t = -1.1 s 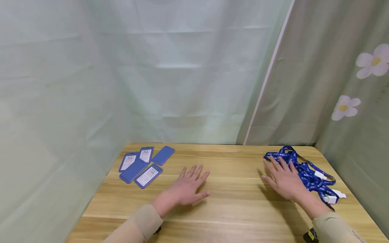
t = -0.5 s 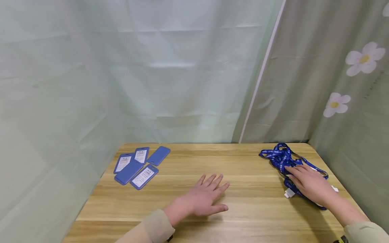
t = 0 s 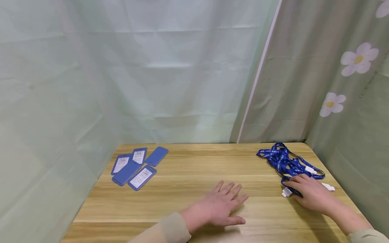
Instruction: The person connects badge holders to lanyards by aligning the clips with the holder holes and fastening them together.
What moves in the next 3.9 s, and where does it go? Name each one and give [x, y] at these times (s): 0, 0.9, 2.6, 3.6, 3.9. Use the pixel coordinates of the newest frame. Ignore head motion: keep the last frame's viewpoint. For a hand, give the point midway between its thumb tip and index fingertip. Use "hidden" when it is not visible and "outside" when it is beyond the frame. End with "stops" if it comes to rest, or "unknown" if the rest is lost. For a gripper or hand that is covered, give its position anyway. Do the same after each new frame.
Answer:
blue lanyard with white clip: [289, 181] [287, 178] [299, 149] hidden hidden
left hand: [241, 209] [268, 221] [252, 196] [265, 187] unknown
right hand: [281, 191] [280, 193] [309, 129] unknown

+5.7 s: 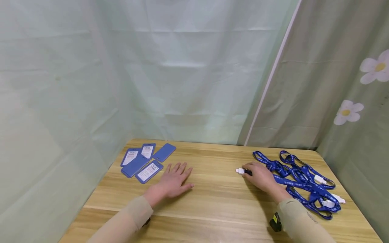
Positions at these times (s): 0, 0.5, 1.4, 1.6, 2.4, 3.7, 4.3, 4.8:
blue badge holder with white card: [150, 171] [151, 168] [152, 170] [153, 171] [166, 171] hidden hidden [201, 171]
left hand: [185, 176] [155, 174] [153, 177] [154, 178] [165, 180] unknown

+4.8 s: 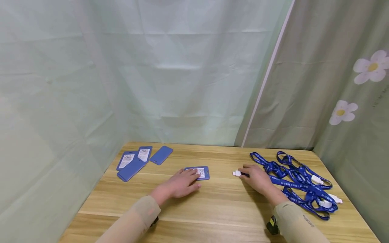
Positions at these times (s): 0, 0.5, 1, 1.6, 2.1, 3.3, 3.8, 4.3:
blue badge holder with white card: [198, 173] [197, 173] hidden hidden [200, 174] hidden [209, 175] hidden
left hand: [193, 180] [188, 172] unknown

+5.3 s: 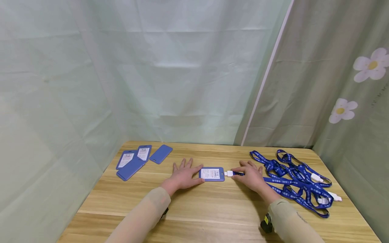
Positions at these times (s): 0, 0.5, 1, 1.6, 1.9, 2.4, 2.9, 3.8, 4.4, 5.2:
blue lanyard with white clip: [278, 180] [278, 180] [278, 180] [278, 181] [278, 180] [278, 181] [278, 180] [278, 180] [277, 180] [269, 178]

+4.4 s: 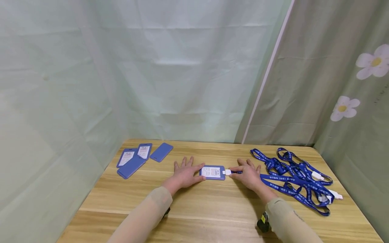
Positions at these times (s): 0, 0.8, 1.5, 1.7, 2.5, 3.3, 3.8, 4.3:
blue badge holder with white card: hidden [200, 169] [188, 167] [188, 167] [186, 162] [188, 154] [187, 151] [187, 149]
blue lanyard with white clip: [277, 178] [269, 176] [255, 176] [255, 177] [253, 172] [250, 164] [249, 159] hidden
right hand: [224, 173] [227, 172] [231, 172] [233, 175] [231, 175] unknown

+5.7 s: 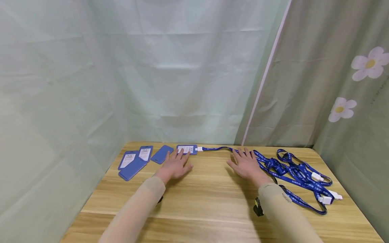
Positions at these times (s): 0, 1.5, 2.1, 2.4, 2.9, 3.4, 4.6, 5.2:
blue lanyard with white clip: [305, 180] [305, 180] [305, 180] [305, 180] [305, 180] [306, 179] [302, 163] [321, 151]
left hand: [184, 159] [217, 189] [239, 201] [251, 207] [265, 218] [266, 219] [264, 190] [267, 183]
right hand: [225, 156] [270, 175] [303, 183] [318, 192] [324, 201] [320, 200] [329, 133] [349, 104]

